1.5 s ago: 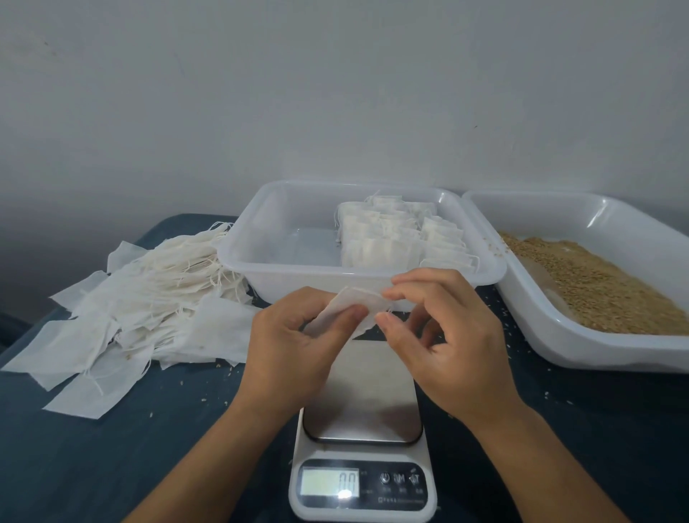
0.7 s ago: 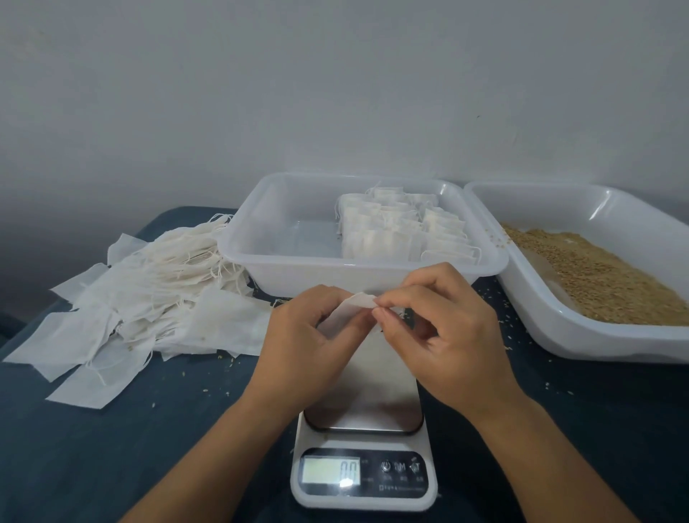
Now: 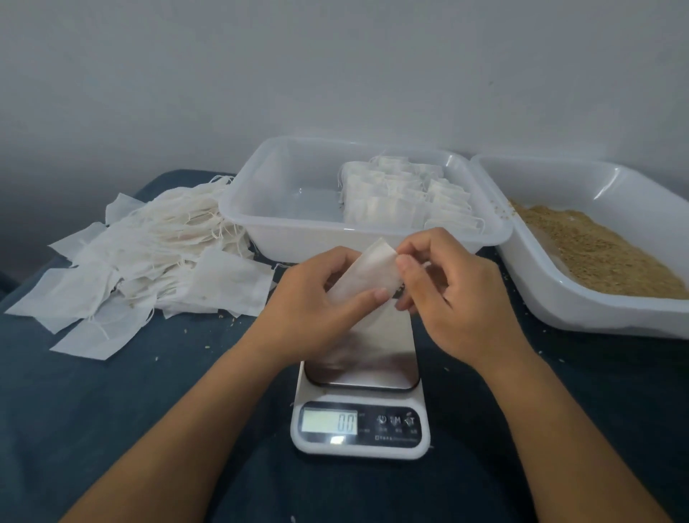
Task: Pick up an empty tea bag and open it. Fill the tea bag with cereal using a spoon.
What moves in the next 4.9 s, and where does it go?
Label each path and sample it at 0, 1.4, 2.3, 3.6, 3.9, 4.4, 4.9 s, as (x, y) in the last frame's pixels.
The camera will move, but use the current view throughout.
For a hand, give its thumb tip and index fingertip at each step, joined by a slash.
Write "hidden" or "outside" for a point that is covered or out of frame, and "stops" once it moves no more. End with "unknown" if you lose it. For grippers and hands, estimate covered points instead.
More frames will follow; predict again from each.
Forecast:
white drawstring tea bag: (364, 280) (394, 293) (394, 273) (374, 255) (370, 252) (370, 256) (381, 272)
clear plastic scoop: (550, 248) hidden (566, 246) (581, 156) (515, 142) (461, 222) (445, 216)
left hand: (387, 290)/(378, 275) (430, 324)/(428, 309) (424, 288)/(410, 264) (407, 271)/(403, 250) (398, 269)/(388, 250) (391, 271)/(382, 256) (402, 289)/(396, 268)
right hand: (404, 256)/(401, 258) (429, 262)/(409, 290) (571, 239)/(603, 262) (604, 187)/(607, 224) (577, 189)/(559, 181) (552, 258)/(530, 225) (545, 244)/(523, 219)

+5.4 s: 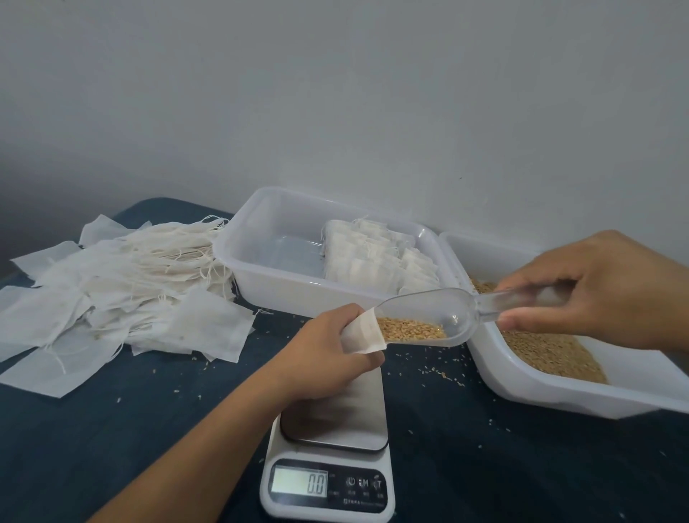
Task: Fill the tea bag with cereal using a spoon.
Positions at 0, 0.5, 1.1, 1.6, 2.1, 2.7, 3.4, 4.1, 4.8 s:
white drawstring tea bag: (362, 333) (354, 321) (343, 326) (372, 337) (379, 323) (372, 326) (343, 375) stops
clear plastic scoop: (444, 317) (447, 318) (426, 252) (415, 237) (446, 243) (437, 250) (353, 290) (441, 261) (426, 260)
left hand: (383, 350)/(377, 333) (382, 338)/(376, 323) (375, 319)/(386, 318) (398, 331)/(409, 325) (376, 312)/(393, 315) (371, 316)/(383, 309) (335, 348)/(345, 338) (307, 295)/(305, 307) (329, 311)/(319, 321)
right hand: (511, 331)/(488, 297) (505, 340)/(491, 318) (431, 315)/(443, 324) (393, 308)/(420, 318) (402, 308)/(431, 314) (395, 315)/(427, 314) (362, 363)/(386, 359) (426, 299)/(428, 310) (410, 307)/(417, 320)

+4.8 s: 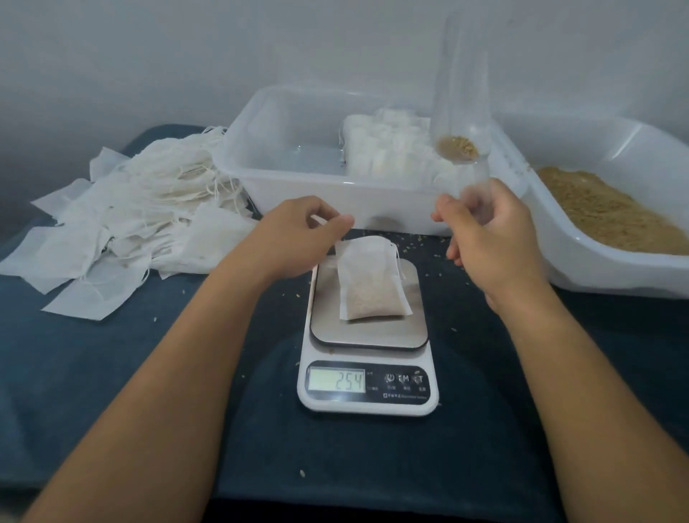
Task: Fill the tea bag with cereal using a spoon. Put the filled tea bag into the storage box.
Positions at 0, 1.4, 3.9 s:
white drawstring tea bag: (371, 279) (407, 174) (400, 164)
clear plastic scoop: (463, 127) (568, 80) (597, 218)
white drawstring tea bag: (215, 238) hidden (251, 234)
left hand: (350, 212)/(340, 227) (415, 144)/(413, 153) (264, 235)/(266, 228)
right hand: (445, 192)/(454, 208) (495, 170)/(496, 196) (609, 197)/(623, 182)

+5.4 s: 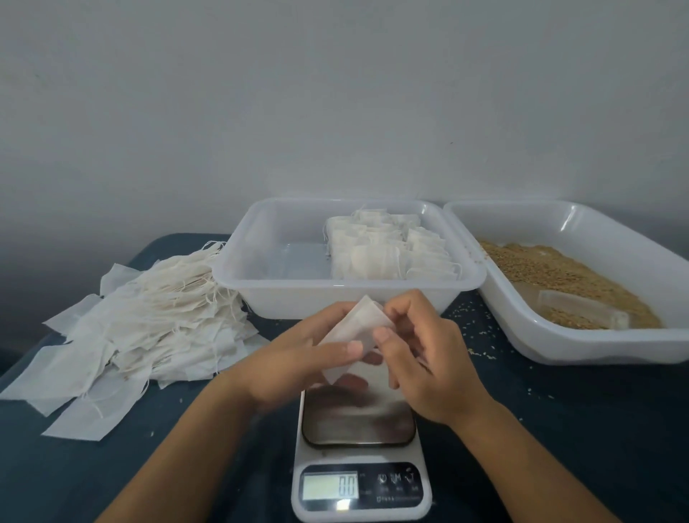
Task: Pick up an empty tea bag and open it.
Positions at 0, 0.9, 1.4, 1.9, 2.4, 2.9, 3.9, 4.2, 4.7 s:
white drawstring tea bag: (353, 336) (367, 367) (366, 345) (376, 350) (376, 358) (370, 343) (367, 358) (363, 363) (376, 333)
left hand: (365, 347)/(381, 316) (391, 392)/(403, 364) (394, 391)/(404, 375) (365, 381)/(407, 347) (388, 394)/(408, 342) (390, 372)/(406, 331) (385, 391)/(408, 324) (390, 401)/(400, 375) (399, 363)/(405, 332)
right hand: (378, 327)/(382, 327) (388, 353)/(407, 377) (386, 351)/(381, 324) (390, 350)/(396, 361) (386, 374)/(420, 375) (392, 349)/(372, 351) (369, 367)/(411, 387) (359, 377)/(392, 394) (563, 289)/(576, 280)

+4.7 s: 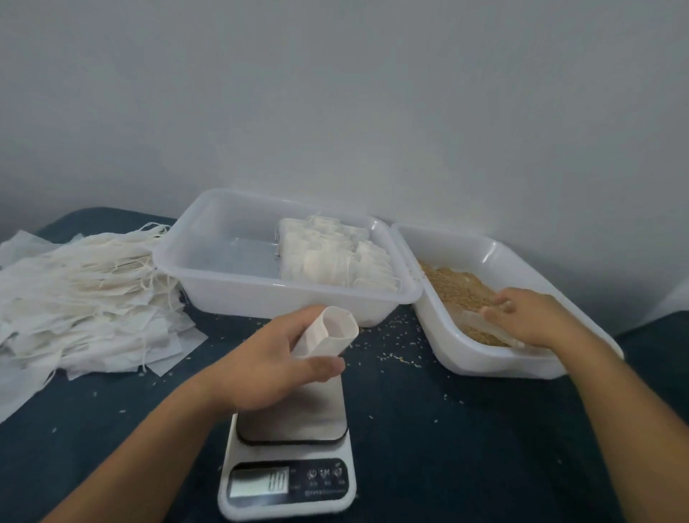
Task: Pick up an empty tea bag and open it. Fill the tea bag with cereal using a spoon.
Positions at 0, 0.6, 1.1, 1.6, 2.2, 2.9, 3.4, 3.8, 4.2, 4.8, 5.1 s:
clear plastic scoop: (484, 324) (460, 320) (462, 302) (438, 287) (462, 230) (380, 302) (380, 312) (376, 312) (375, 311) (372, 306) (373, 305)
white drawstring tea bag: (324, 334) (318, 327) (318, 326) (319, 327) (304, 316) (294, 309) (301, 325) stops
left hand: (343, 363)/(351, 335) (339, 354)/(340, 332) (337, 344)/(338, 326) (336, 344)/(339, 318) (325, 333)/(322, 315) (309, 321)/(303, 305) (319, 335)/(311, 317) (323, 339)/(315, 321) stops
right hand: (480, 310)/(490, 304) (459, 329)/(480, 339) (482, 291)/(495, 302) (434, 279)/(440, 293) (481, 246)/(485, 250) (441, 310)/(419, 296) (432, 308)/(413, 295) (430, 303)/(410, 293) (427, 303)/(411, 290) (425, 297)/(411, 285) (429, 295)/(410, 282)

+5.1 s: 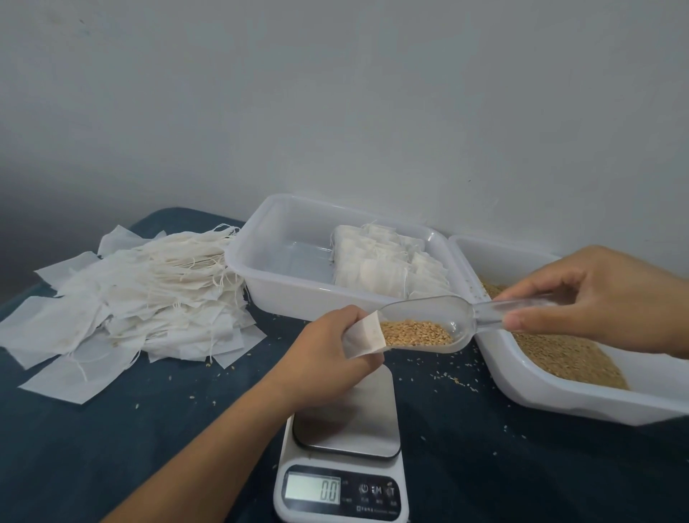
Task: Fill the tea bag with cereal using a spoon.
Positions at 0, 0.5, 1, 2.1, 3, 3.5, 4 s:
clear plastic scoop: (444, 324) (446, 322) (447, 323) (443, 326) (395, 257) (433, 251) (479, 244)
white drawstring tea bag: (364, 336) (361, 335) (360, 330) (356, 325) (360, 349) (391, 345) (407, 320)
left hand: (382, 351)/(378, 330) (382, 349)/(376, 327) (379, 344)/(374, 327) (378, 335)/(371, 321) (386, 336)/(405, 332) (401, 346)/(419, 329) (405, 350)/(405, 325)
right hand: (513, 321)/(484, 302) (520, 320)/(491, 303) (517, 325)/(498, 308) (510, 336)/(492, 328) (386, 331)/(397, 319) (409, 324)/(430, 328) (443, 309)/(464, 319)

